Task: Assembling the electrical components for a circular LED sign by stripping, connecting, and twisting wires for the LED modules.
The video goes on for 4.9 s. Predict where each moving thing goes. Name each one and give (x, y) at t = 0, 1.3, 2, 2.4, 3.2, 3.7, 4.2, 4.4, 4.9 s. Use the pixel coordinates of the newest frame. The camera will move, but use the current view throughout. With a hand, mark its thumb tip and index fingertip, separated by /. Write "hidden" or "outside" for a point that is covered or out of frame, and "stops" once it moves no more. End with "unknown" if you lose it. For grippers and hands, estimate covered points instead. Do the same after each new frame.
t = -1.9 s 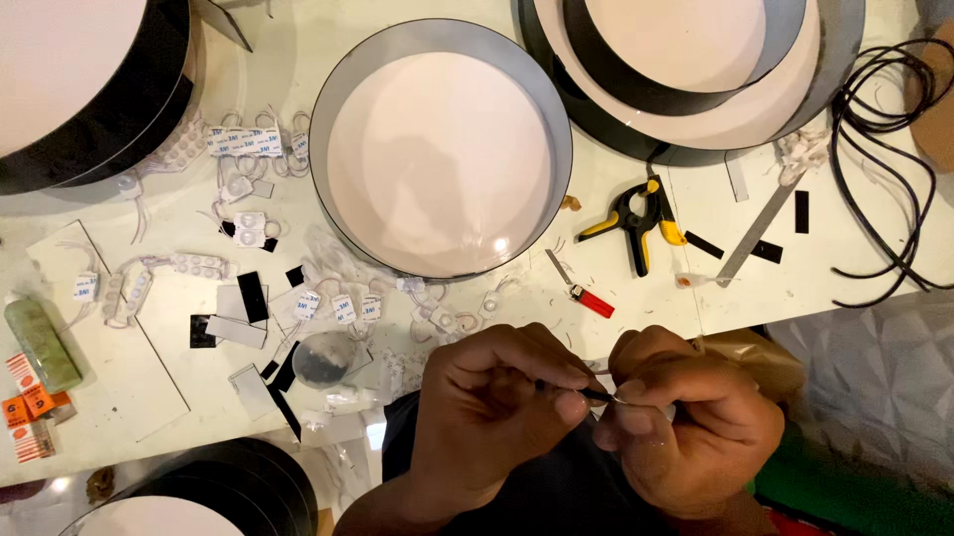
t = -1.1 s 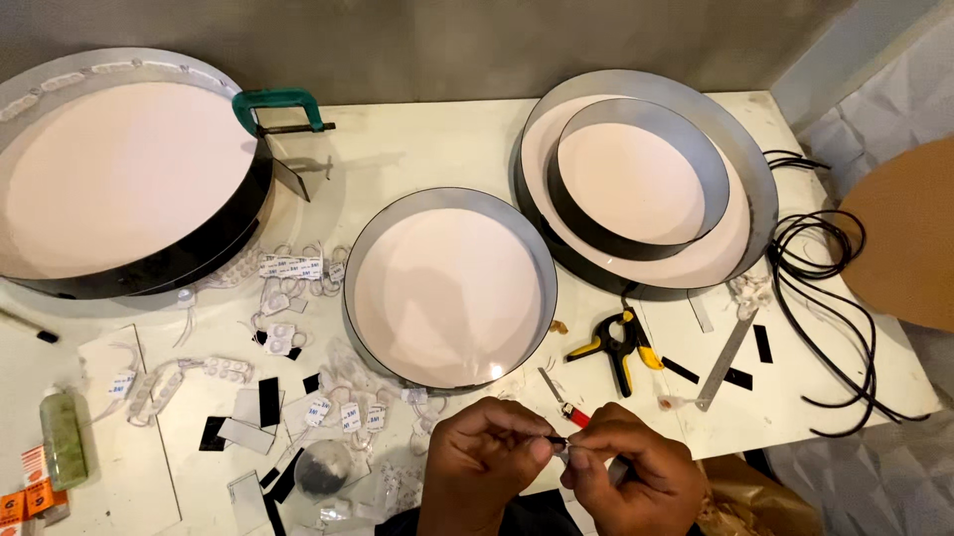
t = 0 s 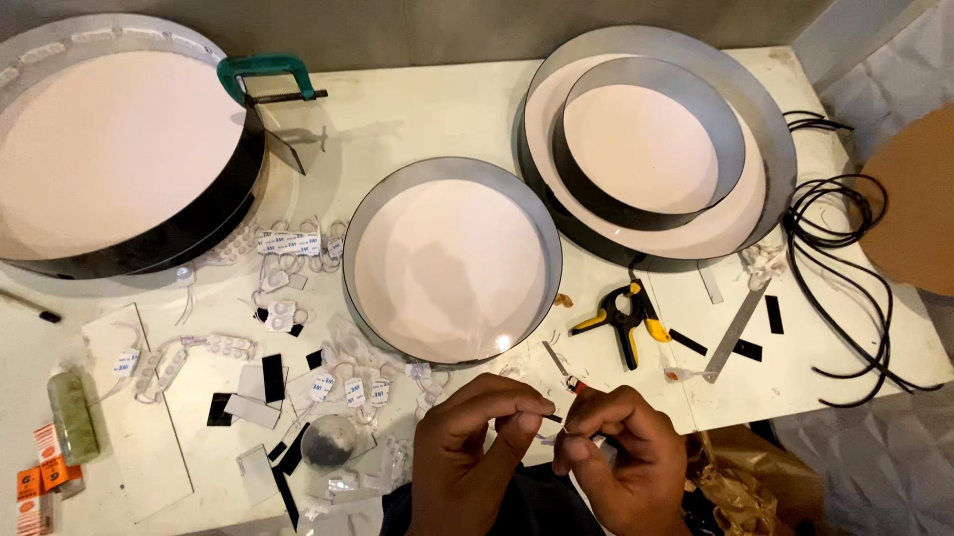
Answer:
white LED module string with leads: (593, 441) (580, 444) hidden hidden (570, 409) (593, 412) (590, 429) (587, 423) (579, 407)
black heat-shrink sleeve: (550, 417) (572, 432) hidden hidden (536, 397) (585, 384) (589, 388) (582, 381) (554, 389)
thin white wire piece: hidden hidden hidden hidden hidden (488, 372) (523, 382) (502, 340) (555, 389)
left hand: (538, 411)/(551, 411) (540, 419)/(565, 419) (568, 441)/(579, 441) (563, 410)/(567, 413) (506, 360)/(512, 358) (511, 396)/(495, 374) (527, 384)/(537, 385) (493, 340)/(512, 347) (555, 387)/(556, 389)
right hand: (572, 436)/(577, 434) (592, 396)/(570, 410) (580, 392)/(557, 399) (583, 395)/(561, 402) (551, 407)/(545, 406) (589, 405)/(589, 387) (594, 418)/(613, 409) (587, 412)/(610, 399) (558, 418)/(589, 404)

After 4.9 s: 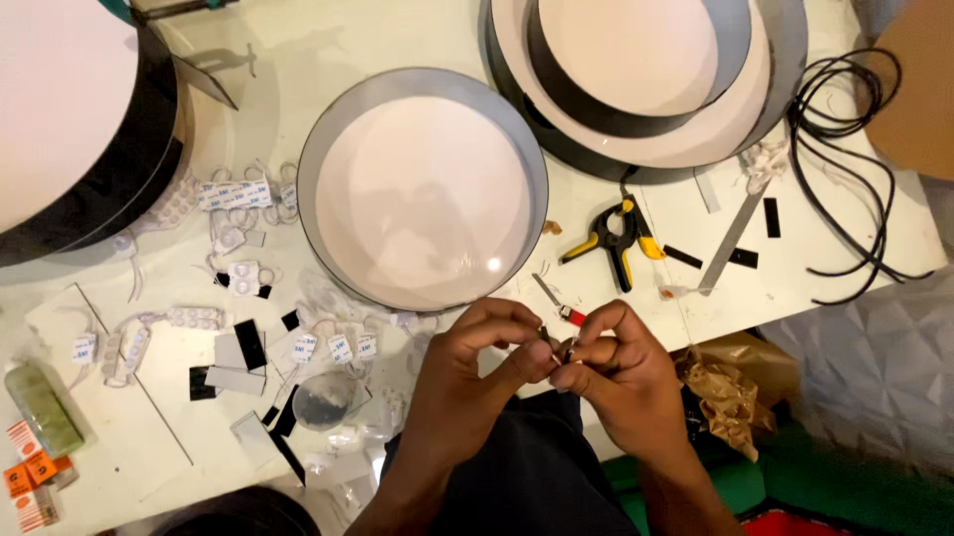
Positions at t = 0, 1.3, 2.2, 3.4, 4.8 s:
white LED module string with leads: (575, 357) (591, 355) (586, 369) (570, 394) (554, 392)
black heat-shrink sleeve: (547, 341) (611, 312) (605, 325) (557, 361) hidden
thin white wire piece: (549, 353) (487, 311) (489, 310) (531, 375) (524, 408)
left hand: (548, 347)/(549, 348) (481, 309)/(491, 308) (489, 320)/(491, 326) (553, 371)/(544, 369) (534, 363)/(530, 398)
right hand: (553, 372)/(586, 353) (603, 321)/(603, 318) (603, 342)/(593, 324) (571, 367)/(563, 358) (564, 369)/(556, 369)

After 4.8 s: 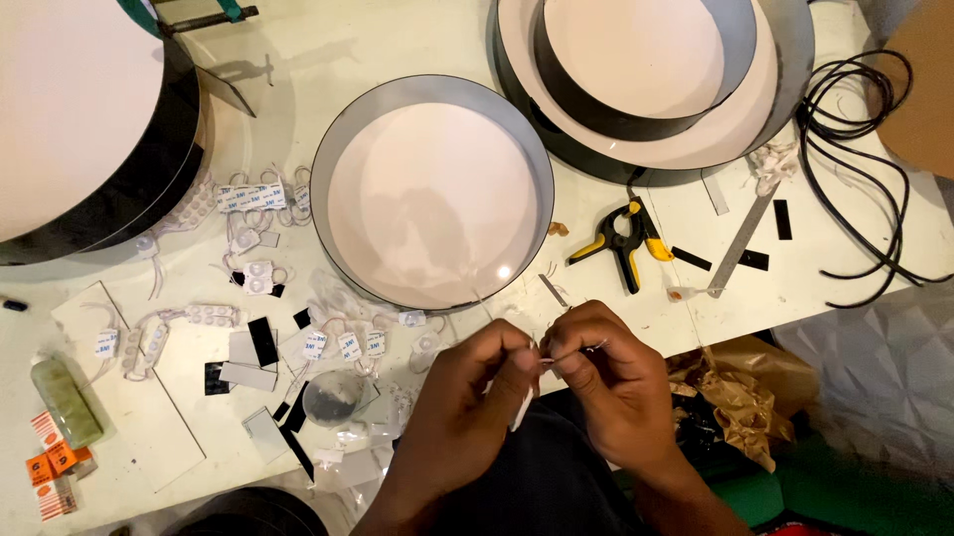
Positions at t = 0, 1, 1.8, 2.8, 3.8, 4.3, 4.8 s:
white LED module string with leads: (553, 377) (576, 357) (519, 361) (517, 430) (552, 396) (551, 411) (547, 376)
thin white wire piece: (522, 390) (480, 284) (523, 347) (596, 270) (563, 374) (554, 378) (535, 363)
left hand: (533, 348)/(530, 383) (536, 356)/(548, 360) (528, 359)/(522, 353) (539, 374)/(565, 374) (536, 377)/(557, 371) (525, 378)/(546, 363) (520, 354)/(525, 349)
right hand: (562, 354)/(555, 356) (554, 349)/(552, 356) (541, 340)/(540, 356) (572, 386)/(555, 375) (581, 379)/(574, 386) (573, 369)/(571, 374) (538, 390)/(545, 310)

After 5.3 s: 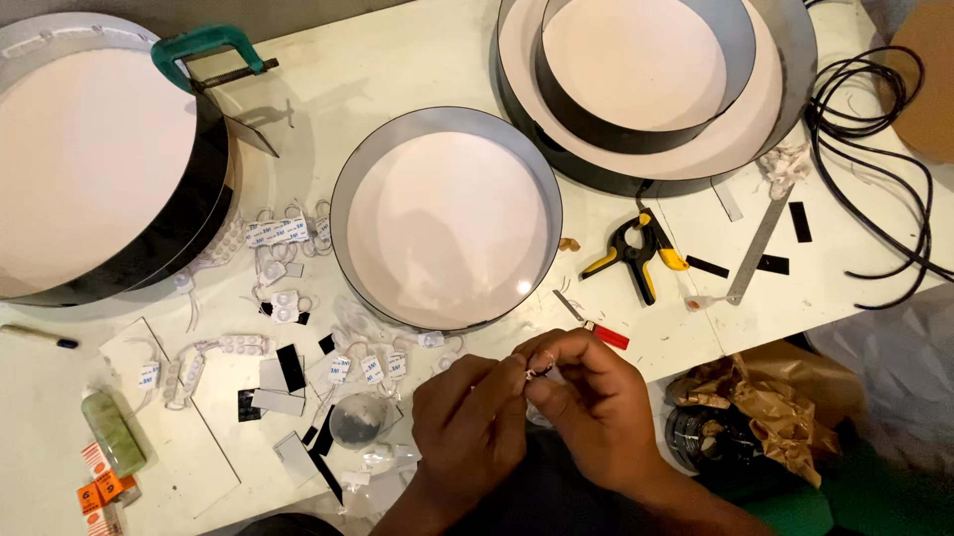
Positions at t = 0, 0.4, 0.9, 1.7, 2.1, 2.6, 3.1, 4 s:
white LED module string with leads: (543, 399) (553, 386) (545, 440) (610, 443) (592, 469) (618, 388) (612, 408) (666, 250)
thin white wire piece: (532, 374) (535, 382) (547, 373) (653, 386) (607, 528) (571, 369) (622, 314) (616, 252)
left hand: (511, 368)/(520, 368) (510, 380)/(522, 381) (527, 383)/(533, 388) (629, 422)/(655, 393) (597, 402)/(584, 394) (546, 358)/(545, 376) (592, 360)/(613, 312) (606, 243)/(607, 267)
right hand: (532, 384)/(538, 372) (520, 388)/(537, 369) (544, 374)/(540, 369) (624, 387)/(615, 391) (598, 377)/(589, 385) (579, 363)/(562, 359) (614, 315)/(604, 321) (628, 241)/(623, 248)

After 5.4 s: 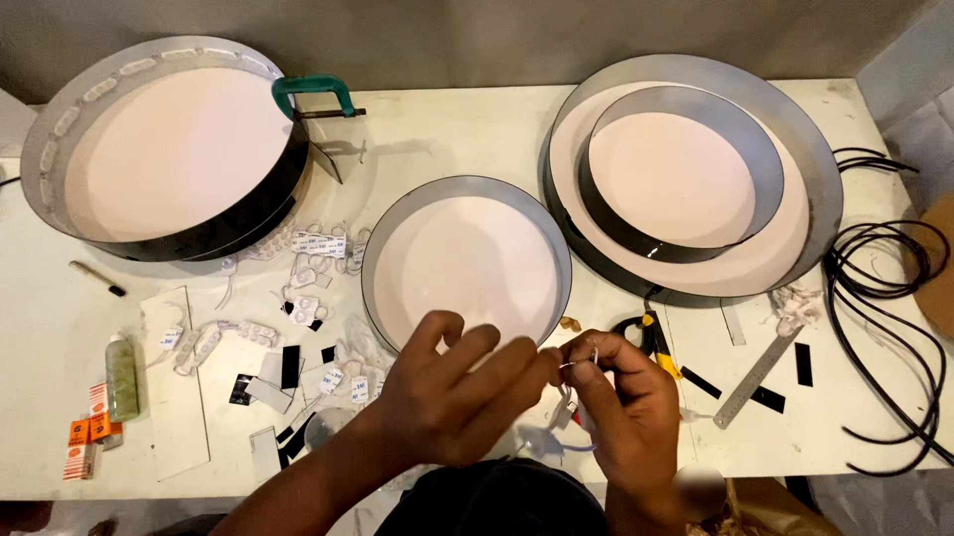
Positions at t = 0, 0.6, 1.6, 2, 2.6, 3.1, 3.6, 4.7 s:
white LED module string with leads: (568, 409) (574, 380) (566, 409) (544, 431) (538, 428) (543, 425) (546, 410) (538, 403)
thin white wire piece: (566, 366) (557, 356) (525, 449) (521, 462) (505, 452) (507, 441) (533, 378) (534, 365)
left hand: (548, 369)/(549, 350) (553, 361)/(553, 367) (532, 352)/(535, 379) (533, 378)/(534, 364) (512, 349)/(507, 377) (519, 367)/(524, 364) (517, 369)/(514, 390) (515, 352)/(514, 369)
right hand: (578, 363)/(569, 366) (566, 354)/(563, 357) (569, 366)/(565, 373) (552, 375)/(545, 375) (556, 368)/(547, 372) (547, 367)/(542, 381) (556, 375)/(536, 377) (551, 363)/(539, 360)

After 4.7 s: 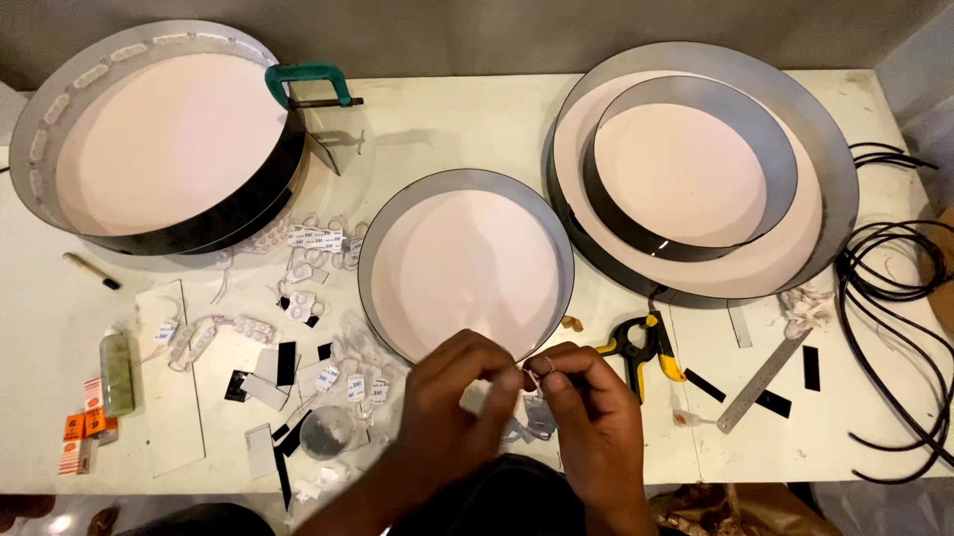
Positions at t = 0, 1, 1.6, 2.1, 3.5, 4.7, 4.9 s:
white LED module string with leads: (537, 415) (524, 430) (539, 437) (549, 444) (561, 381) (521, 397) (516, 395)
thin white wire piece: (532, 378) hidden (514, 444) (523, 455) (541, 369) (466, 332) (491, 341)
left hand: (512, 368)/(511, 385) (490, 378)/(522, 378) (516, 372)/(511, 391) (531, 387)/(531, 371) (549, 369)/(555, 366) (568, 391)/(570, 374) (563, 384)/(570, 342)
right hand: (550, 374)/(538, 370) (516, 387)/(509, 385) (533, 381)/(532, 398) (542, 386)/(537, 390) (594, 361)/(580, 350) (584, 388)/(580, 382) (583, 388)/(576, 387)

